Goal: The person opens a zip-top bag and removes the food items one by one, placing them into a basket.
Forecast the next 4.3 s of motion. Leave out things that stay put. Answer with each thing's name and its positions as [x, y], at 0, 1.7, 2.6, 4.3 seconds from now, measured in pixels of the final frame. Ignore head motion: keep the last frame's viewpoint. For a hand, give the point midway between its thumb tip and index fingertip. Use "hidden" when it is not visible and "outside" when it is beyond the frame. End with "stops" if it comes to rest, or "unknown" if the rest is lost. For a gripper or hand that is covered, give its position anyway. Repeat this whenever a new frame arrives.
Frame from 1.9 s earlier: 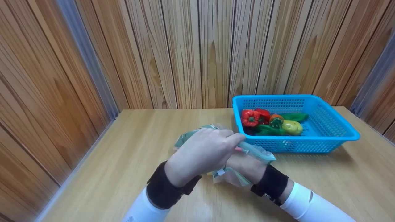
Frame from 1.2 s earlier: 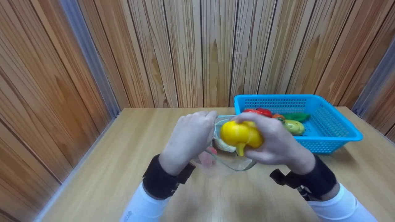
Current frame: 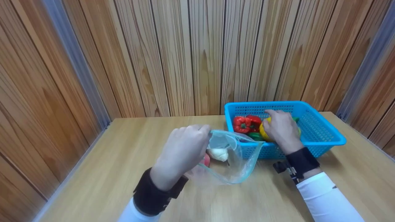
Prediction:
clear zip-top bag with green print: [223, 157] [218, 165] [223, 160] [217, 161]
pink peach: [206, 160] [213, 160] [254, 130] [256, 130]
white cabbage: [218, 154] [218, 154] [218, 154] [223, 164]
right hand: [267, 114] [213, 161] [254, 124] [225, 151]

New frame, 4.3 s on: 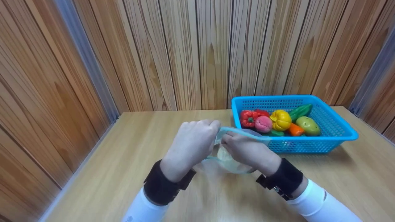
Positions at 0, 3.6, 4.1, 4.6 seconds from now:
clear zip-top bag with green print: [223, 154] [210, 154] [218, 154] [219, 154]
white cabbage: [230, 157] [284, 126] stops
left hand: [216, 134] [237, 142] [231, 138] [221, 130]

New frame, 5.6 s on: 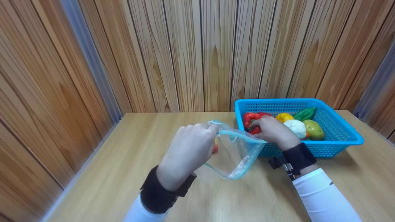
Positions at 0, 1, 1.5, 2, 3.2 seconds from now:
clear zip-top bag with green print: [228, 151] [221, 149] [208, 157] [210, 146] [196, 126]
red bell pepper: [255, 129] [265, 131] stops
small brown egg-shaped food: [214, 148] hidden hidden [232, 147] hidden
left hand: [217, 136] [224, 131] [269, 175] [234, 135] [195, 136]
right hand: [253, 130] [226, 149] unknown

